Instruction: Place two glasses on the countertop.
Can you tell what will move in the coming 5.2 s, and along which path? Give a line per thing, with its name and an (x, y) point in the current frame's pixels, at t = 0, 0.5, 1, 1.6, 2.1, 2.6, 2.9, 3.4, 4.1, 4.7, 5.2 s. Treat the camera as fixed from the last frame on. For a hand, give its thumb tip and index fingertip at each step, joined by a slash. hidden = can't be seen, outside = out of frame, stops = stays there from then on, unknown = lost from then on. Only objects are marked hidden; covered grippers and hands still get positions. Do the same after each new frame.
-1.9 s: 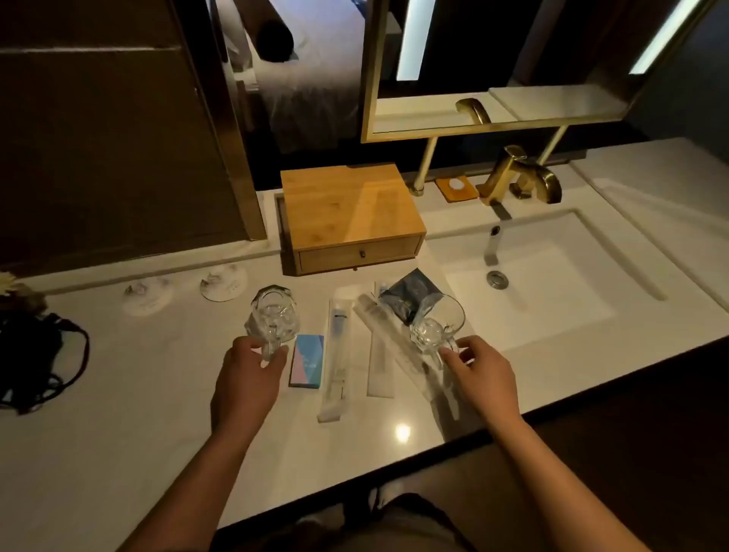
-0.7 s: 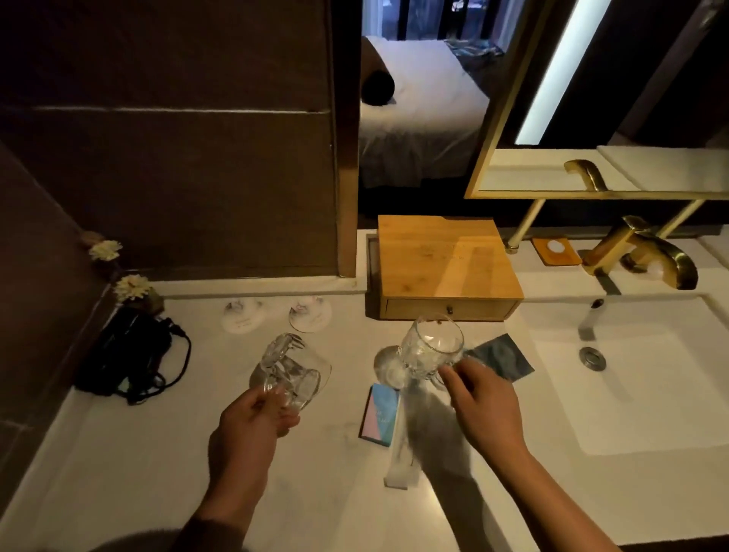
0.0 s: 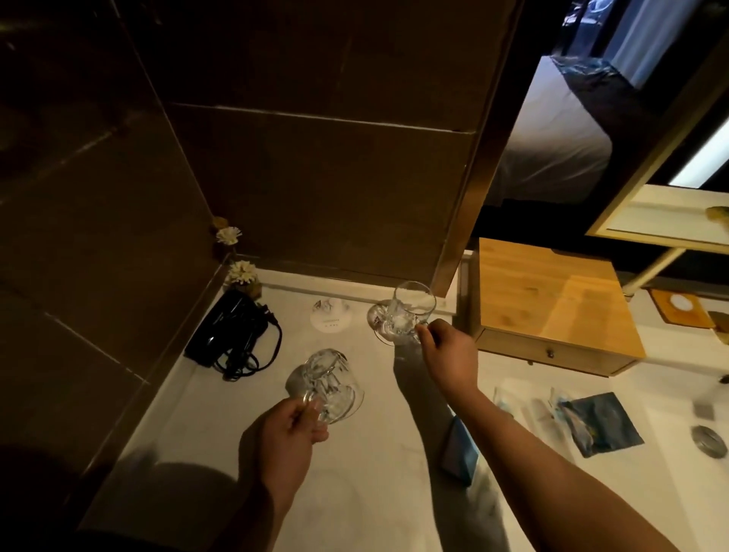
clear glass mug: (331, 386) (331, 387) (325, 382) (325, 383) (325, 371) (341, 369) (344, 371) (311, 373) (307, 374) (316, 335) (327, 297)
left hand: (315, 403)/(321, 410) (313, 407)/(319, 411) (306, 402)/(314, 408) (306, 400)/(314, 408) (303, 387)/(319, 394) (328, 391)/(337, 393) (329, 394)/(342, 394) (329, 408)/(344, 409) (329, 414)/(316, 410) (308, 367)/(313, 365) (322, 322)/(325, 318)
right hand: (421, 324)/(423, 341) (408, 329)/(410, 346) (406, 327)/(409, 338) (394, 331)/(399, 342) (393, 376)/(417, 358) (385, 378)/(419, 353) stops

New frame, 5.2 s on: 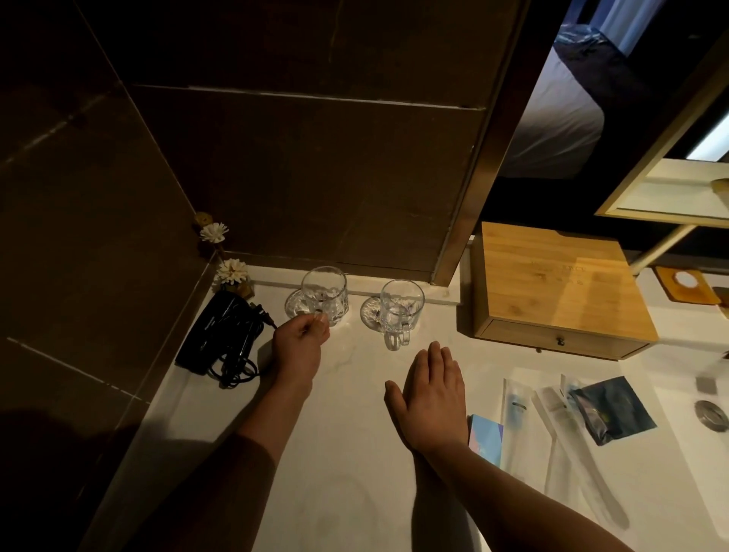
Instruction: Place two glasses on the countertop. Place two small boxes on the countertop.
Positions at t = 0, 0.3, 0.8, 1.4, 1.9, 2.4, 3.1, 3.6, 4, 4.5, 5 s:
small blue and pink box: (485, 440) (485, 440) (485, 440) (485, 440) (485, 440) (485, 440) (576, 474) (540, 443) (508, 440) (349, 415) (309, 398)
flat black packet: (613, 410) (613, 410) (613, 410) (613, 410) (613, 410) (613, 410) (613, 410) (602, 397) (607, 397) (432, 413) (397, 402)
left hand: (322, 321)/(324, 316) (326, 315)/(328, 312) (329, 322)/(331, 317) (330, 323)/(328, 322) (326, 327)/(330, 326) (320, 351)/(316, 342) (523, 460)/(491, 415) (485, 433)/(462, 388) (464, 426)/(445, 390) (349, 405)/(326, 377) (327, 413)/(305, 370)
right hand: (390, 378)/(424, 349) (391, 378)/(424, 349) (391, 378)/(425, 348) (401, 348)/(416, 341) (404, 328)/(404, 337) (425, 345)/(424, 353) (586, 459)/(582, 451) (596, 402)/(638, 393) (626, 398)/(633, 393) (436, 399)/(437, 371) (397, 423)/(403, 387)

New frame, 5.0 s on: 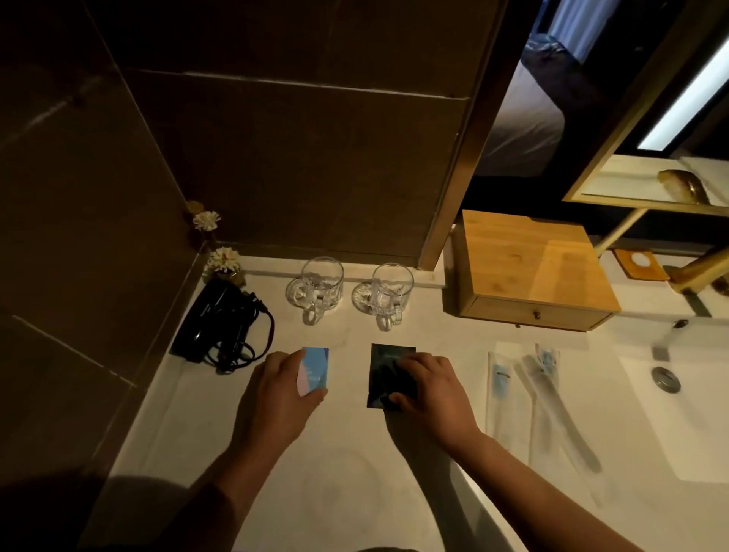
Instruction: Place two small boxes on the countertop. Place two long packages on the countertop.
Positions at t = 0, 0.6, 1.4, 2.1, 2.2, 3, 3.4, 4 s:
small blue and pink box: (313, 371) (314, 351) (319, 345) stops
flat black packet: (392, 377) (382, 362) (382, 353) stops
comb in clear wrapper: (562, 413) (562, 413) (562, 413) (562, 413) (562, 413) (562, 413) (560, 415) (595, 418)
left hand: (325, 392)/(302, 352) (322, 384)/(313, 350) (325, 377)/(316, 345) (325, 382)/(316, 346) (323, 382)/(313, 344) (395, 417)/(392, 404) (515, 419)/(483, 393) (490, 415)/(482, 398)
right hand: (393, 395)/(397, 362) (369, 392)/(374, 363) (368, 378)/(372, 356) (369, 372)/(374, 350) (371, 370)/(377, 348) (470, 407)/(467, 393) (566, 422)/(566, 408) (587, 421)/(585, 419)

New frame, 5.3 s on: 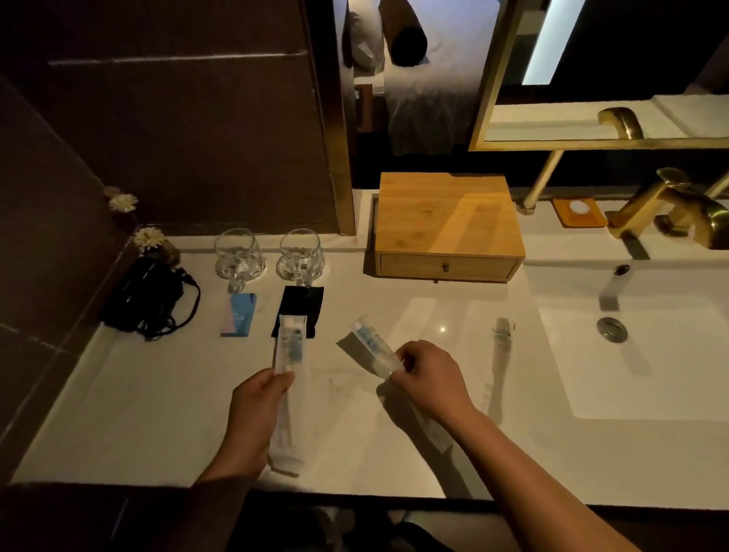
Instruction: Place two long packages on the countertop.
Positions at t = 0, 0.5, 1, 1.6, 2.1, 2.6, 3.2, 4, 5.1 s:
long wrapped toothbrush package: (289, 394) (221, 420) (195, 426) (191, 418) (192, 417) (194, 414) (193, 412) (199, 411) (206, 411)
long wrapped toothbrush package: (401, 379) (339, 402) (301, 411) (274, 416) (261, 413) stops
left hand: (289, 378)/(297, 376) (226, 400)/(230, 411) (211, 423)/(212, 383) (206, 410)/(210, 376) (212, 413)/(211, 374) (201, 390)/(201, 378) (208, 418)/(214, 375) (201, 416)/(215, 378) (208, 416)/(219, 376)
right hand: (390, 371)/(393, 362) (325, 389)/(329, 382) (287, 403)/(302, 385) (265, 399)/(280, 384) (254, 395)/(270, 379) (252, 395)/(270, 378) (253, 393)/(262, 357) (258, 381)/(265, 355) (259, 382)/(263, 357)

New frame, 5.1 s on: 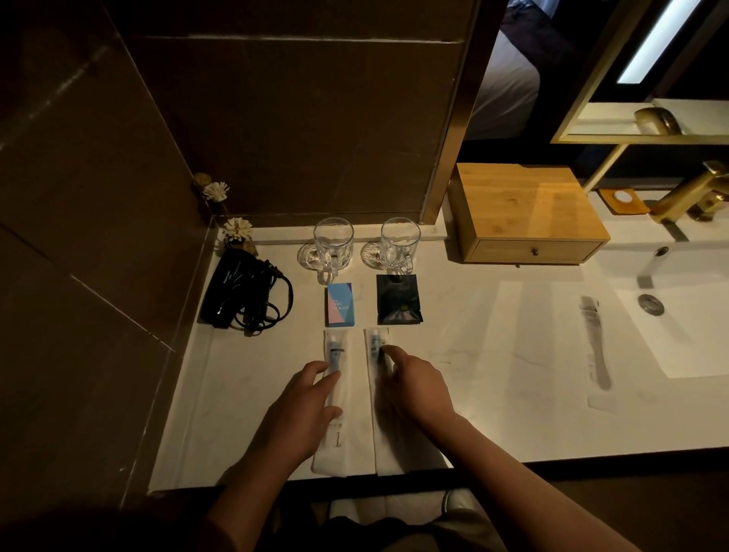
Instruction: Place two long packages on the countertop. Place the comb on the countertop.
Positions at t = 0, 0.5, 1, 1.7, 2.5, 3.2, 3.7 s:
comb in clear wrapper: (596, 346) (596, 346) (596, 346) (599, 343) (435, 390) (432, 388) (431, 386)
left hand: (337, 405)/(336, 366) (336, 397)/(324, 365) (309, 369)/(302, 346) stops
right hand: (383, 368)/(379, 343) (380, 369)/(388, 340) (496, 365)/(497, 358) (583, 344)/(601, 350) (438, 386)/(449, 371) (438, 374)/(438, 375) (446, 368)/(443, 367)

